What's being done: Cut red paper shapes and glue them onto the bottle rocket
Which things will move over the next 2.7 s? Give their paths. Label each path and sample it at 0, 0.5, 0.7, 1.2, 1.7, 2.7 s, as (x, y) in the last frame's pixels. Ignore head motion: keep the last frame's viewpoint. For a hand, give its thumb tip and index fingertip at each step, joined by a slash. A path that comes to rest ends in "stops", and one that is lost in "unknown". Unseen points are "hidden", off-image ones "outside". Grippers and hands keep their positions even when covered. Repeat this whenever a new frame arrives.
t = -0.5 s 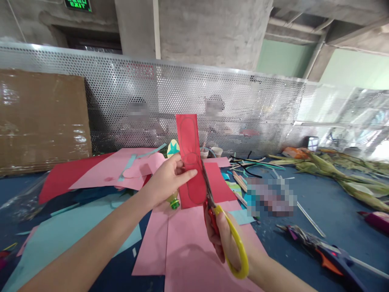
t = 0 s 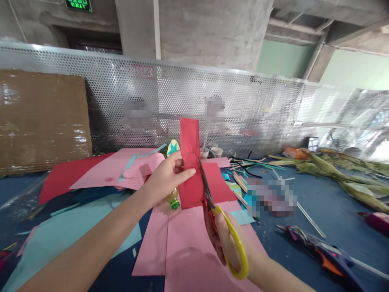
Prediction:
left hand: (198, 170)/(196, 158) (195, 162)/(193, 150) (193, 161)/(187, 147) (192, 158)/(187, 150) (191, 159)/(189, 151) (193, 163)/(189, 152)
right hand: (212, 211)/(211, 231) (210, 215)/(210, 232) (206, 216)/(209, 233) (209, 218)/(209, 233) (209, 219)/(208, 234) (209, 220)/(202, 232)

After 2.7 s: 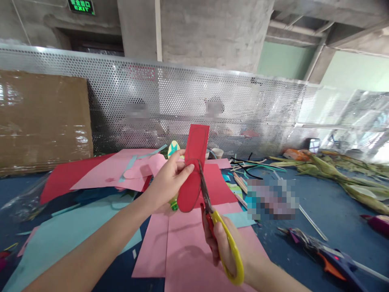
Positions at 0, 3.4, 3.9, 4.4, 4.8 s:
red paper strip: (194, 167) (202, 176) stops
yellow and red handled scissors: (218, 225) (225, 224) stops
left hand: (194, 165)/(190, 153) (204, 171)/(200, 155) (203, 174)/(204, 169) (206, 179)/(203, 175) (211, 179)/(205, 175)
right hand: (210, 222)/(202, 234) (221, 216)/(208, 226) (219, 213)/(206, 229) (218, 208)/(204, 224) (220, 206)/(208, 223)

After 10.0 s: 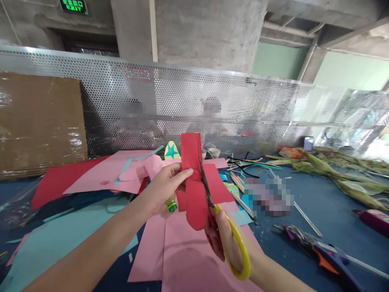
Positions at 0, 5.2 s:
red paper strip: (194, 179) (201, 192)
left hand: (195, 169)/(198, 173) (205, 182)/(202, 182)
right hand: (217, 207)/(210, 230) (211, 207)/(200, 232)

